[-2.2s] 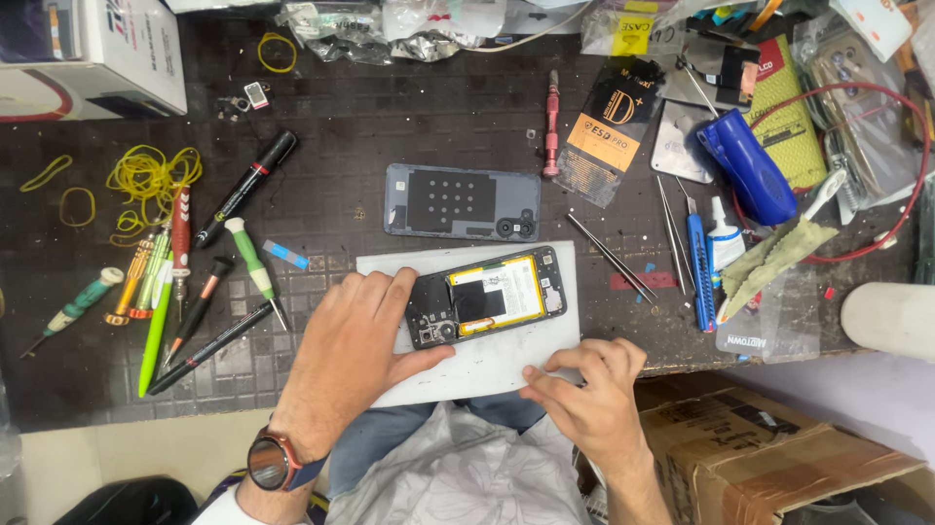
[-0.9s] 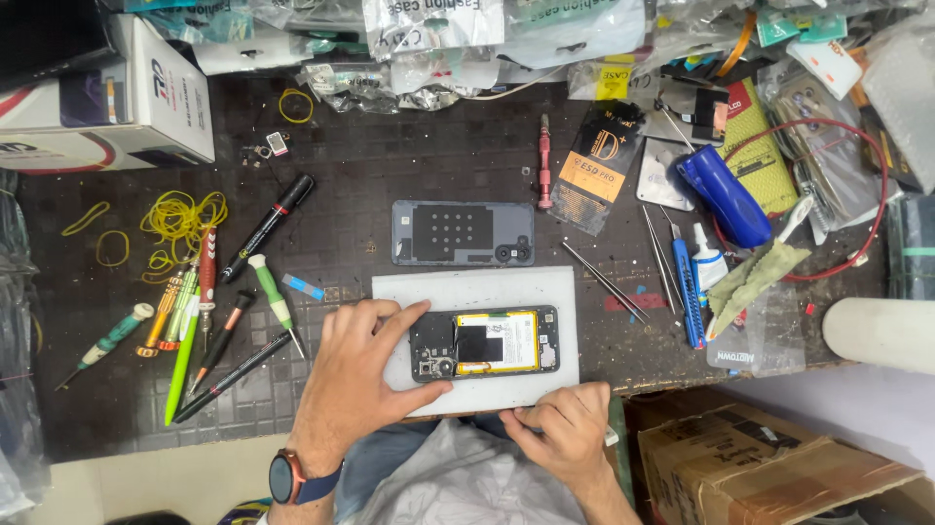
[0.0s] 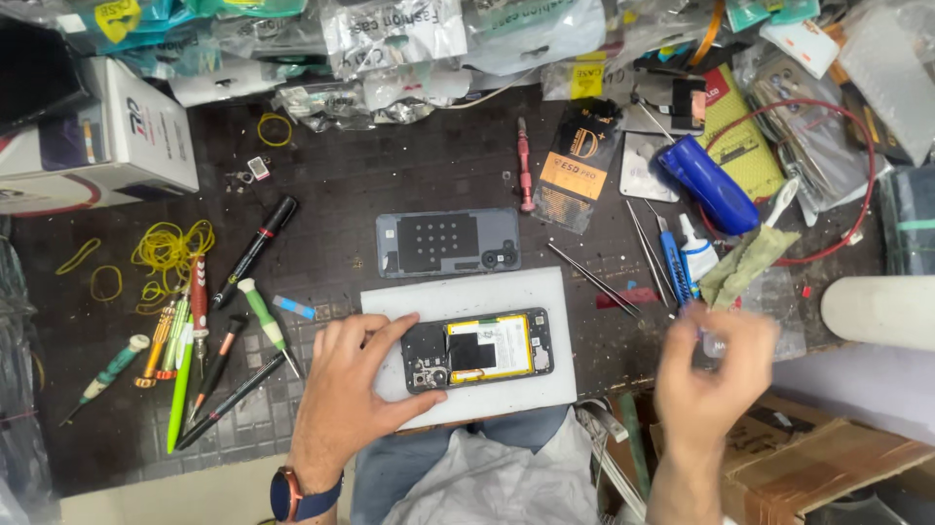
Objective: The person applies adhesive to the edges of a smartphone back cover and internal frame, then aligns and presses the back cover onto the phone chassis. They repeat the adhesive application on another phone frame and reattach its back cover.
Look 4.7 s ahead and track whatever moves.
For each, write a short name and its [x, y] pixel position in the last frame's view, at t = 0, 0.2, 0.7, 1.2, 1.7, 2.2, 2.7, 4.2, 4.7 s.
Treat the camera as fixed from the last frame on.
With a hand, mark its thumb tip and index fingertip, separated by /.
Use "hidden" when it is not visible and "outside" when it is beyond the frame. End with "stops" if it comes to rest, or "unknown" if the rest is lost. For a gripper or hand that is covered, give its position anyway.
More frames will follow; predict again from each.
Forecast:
blue and white glue tube: [698, 260] [700, 255] [743, 254] [615, 305] [615, 328] [621, 323] [617, 305] [555, 473] [580, 500]
small white glue cap: [685, 225] [685, 225] [649, 256] [601, 296] [587, 296] [594, 298] [603, 293] hidden hidden
left hand: [437, 401]/[411, 321] [437, 400]/[411, 319] [434, 401]/[409, 319] [436, 403]/[412, 320] [435, 403]/[411, 320] [436, 403]/[410, 321] [436, 403]/[410, 320] [517, 441]/[497, 450] [504, 471]/[483, 479]
right hand: [675, 323]/[684, 323] [685, 252]/[703, 236] [731, 239]/[735, 234] [614, 307]/[608, 293] [596, 311]/[596, 291] [596, 308]/[600, 294] [617, 301]/[607, 291] [543, 494]/[553, 457] [582, 511]/[594, 483]

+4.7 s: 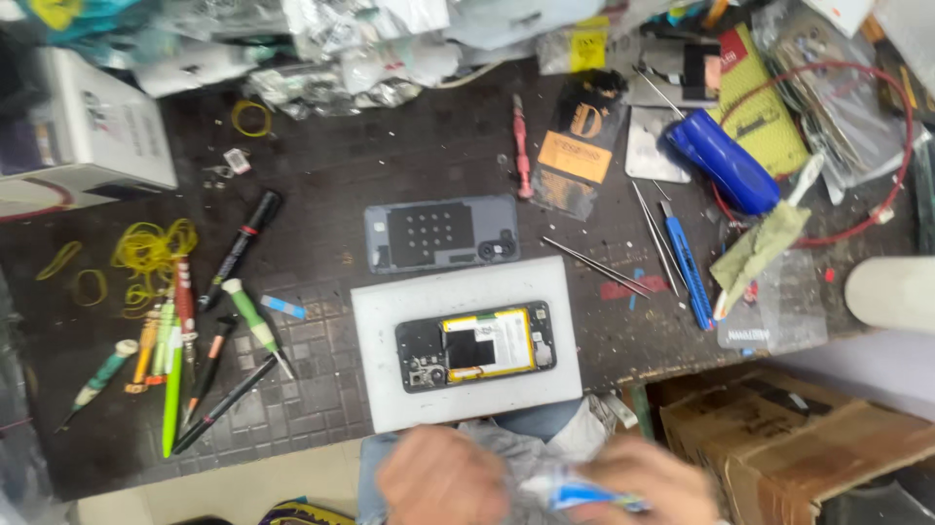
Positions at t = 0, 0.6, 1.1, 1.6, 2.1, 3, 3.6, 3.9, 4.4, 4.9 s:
blue and white glue tube: [584, 493] [598, 359] [543, 346] [518, 342] [507, 344] [516, 338] [511, 340] stops
left hand: [504, 473]/[483, 478] [374, 293]/[352, 290] [475, 337]/[466, 306] [470, 314]/[465, 306] stops
right hand: [586, 505]/[599, 476] [586, 365]/[595, 346] [541, 347]/[554, 339] [519, 346]/[536, 347] [508, 347]/[524, 346] [517, 343]/[537, 351] [511, 346]/[530, 351] stops

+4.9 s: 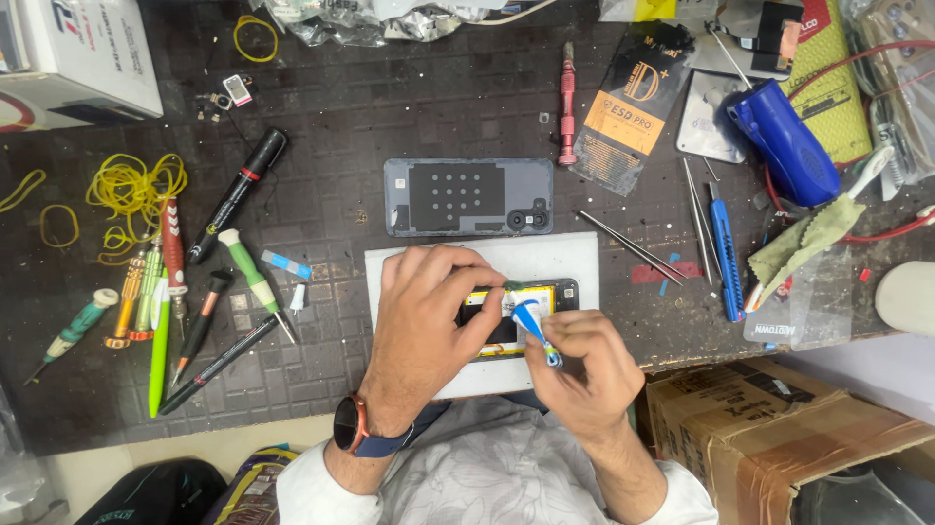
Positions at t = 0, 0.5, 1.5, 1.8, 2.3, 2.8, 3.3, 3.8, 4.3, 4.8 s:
blue and white glue tube: [532, 325] [529, 324] [546, 326] [554, 328] [544, 339] [541, 325] [529, 331] [529, 329] [532, 324] [621, 315]
right hand: [531, 330]/[553, 341] [527, 328]/[552, 337] [544, 328]/[566, 339] [552, 329]/[574, 343] [541, 340]/[565, 355] [538, 326]/[563, 339] [526, 334]/[551, 345] [528, 332]/[553, 346] [531, 328]/[556, 339] [609, 319]/[635, 324]

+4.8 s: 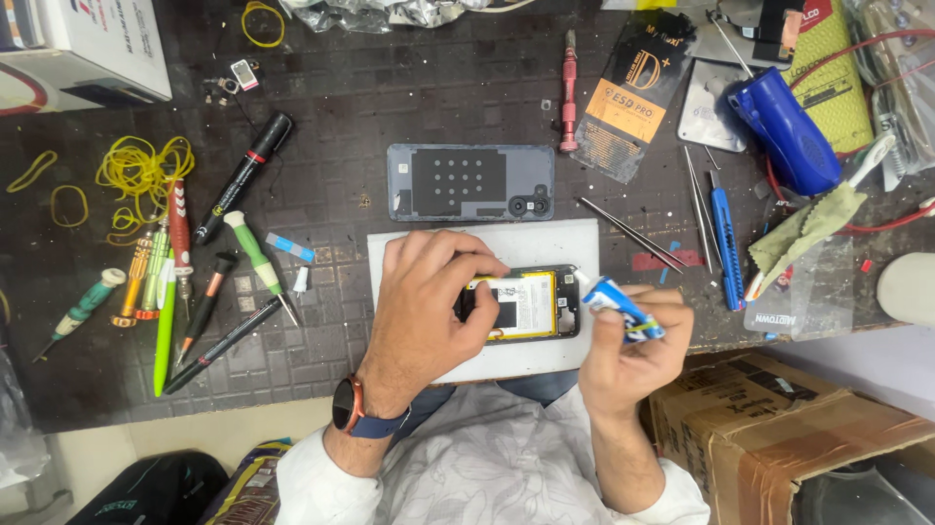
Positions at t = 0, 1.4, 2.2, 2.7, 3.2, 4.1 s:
blue and white glue tube: [618, 303] [637, 299] [639, 295] [639, 294] [643, 297] [603, 373]
grey-blue phone back cover: [470, 182] [470, 182] [470, 182] [470, 182] [470, 192] [563, 307]
left hand: [484, 289]/[495, 277] [509, 308]/[495, 274] [525, 292]/[495, 270] [322, 248]/[302, 253] [440, 230]/[395, 157] [519, 331]/[531, 288]
right hand: [606, 308]/[632, 313] [630, 297]/[647, 301] [631, 299]/[648, 300] [634, 302]/[648, 297] [637, 303]/[649, 299] [600, 366]/[626, 363]

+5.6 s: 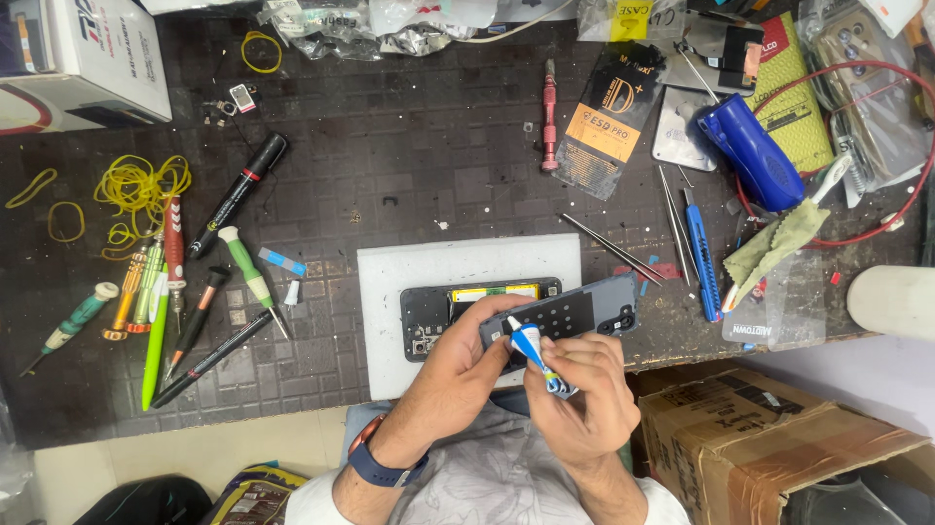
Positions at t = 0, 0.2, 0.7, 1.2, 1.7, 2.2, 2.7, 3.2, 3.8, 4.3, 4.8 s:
blue and white glue tube: [535, 354] [535, 354] [562, 348] [572, 346] [599, 341] [623, 331] [642, 321] [656, 315] [721, 369] [737, 342] [598, 420]
grey-blue phone back cover: [560, 321] [559, 322] [559, 323] [562, 325] [563, 326] [561, 326] [560, 325] [558, 324] [564, 328] [565, 357] [473, 296]
left hand: [511, 338]/[534, 306] [510, 339]/[533, 306] [516, 340]/[535, 305] [516, 343]/[535, 310] [520, 342]/[537, 308] [518, 341]/[537, 309] [520, 342]/[537, 308] [515, 344]/[533, 310] [507, 345]/[514, 319] [532, 378]/[529, 354] [490, 333]/[524, 314]
right hand: [532, 354]/[552, 355] [534, 354]/[552, 357] [561, 347]/[583, 352] [571, 348]/[594, 358] [600, 339]/[619, 351] [620, 330]/[641, 343] [639, 320]/[658, 333] [656, 316]/[675, 328] [729, 374]/[713, 360] [747, 360]/[722, 327] [587, 417]/[620, 408]

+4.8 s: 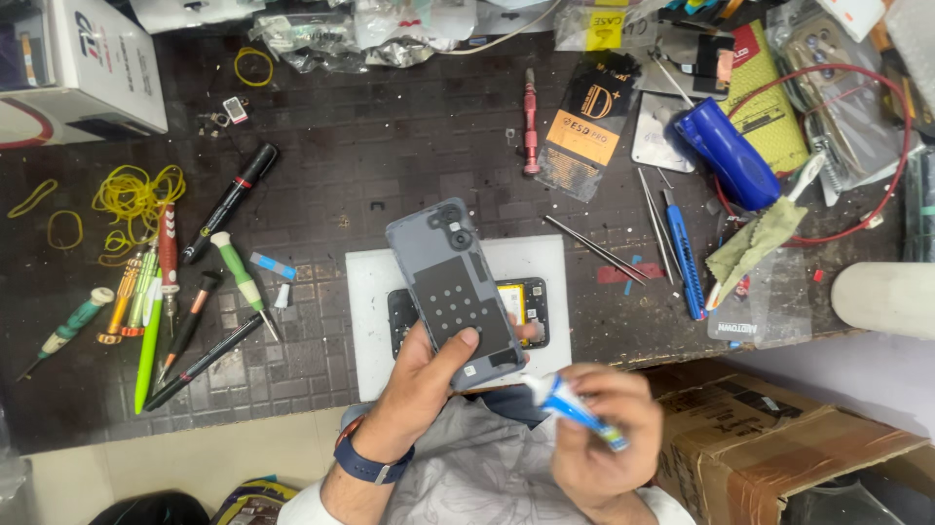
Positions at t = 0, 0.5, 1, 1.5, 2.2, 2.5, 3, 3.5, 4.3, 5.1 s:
blue and white glue tube: [576, 410] [491, 441] [475, 429] [475, 430] [479, 433] [491, 428] [513, 419] [530, 412] [596, 419] [498, 413]
grey-blue phone back cover: [454, 295] [441, 305] [438, 305] [437, 303] [435, 302] [433, 302] [435, 301] [435, 300] [479, 283] [489, 294]
left hand: [471, 329]/[504, 312] [465, 339]/[495, 312] [421, 320]/[490, 309] [417, 320]/[491, 310] [416, 320]/[486, 306] [415, 319]/[485, 305] [420, 319]/[487, 307] [421, 319]/[489, 307] [452, 258]/[502, 299] [478, 299]/[510, 325]
right hand: [565, 406]/[597, 397] [484, 442]/[511, 436] [471, 431]/[493, 424] [469, 435]/[491, 429] [475, 436]/[499, 437] [485, 431]/[510, 434] [508, 424]/[532, 433] [527, 415]/[553, 427] [591, 423]/[617, 413] [496, 415]/[515, 405]

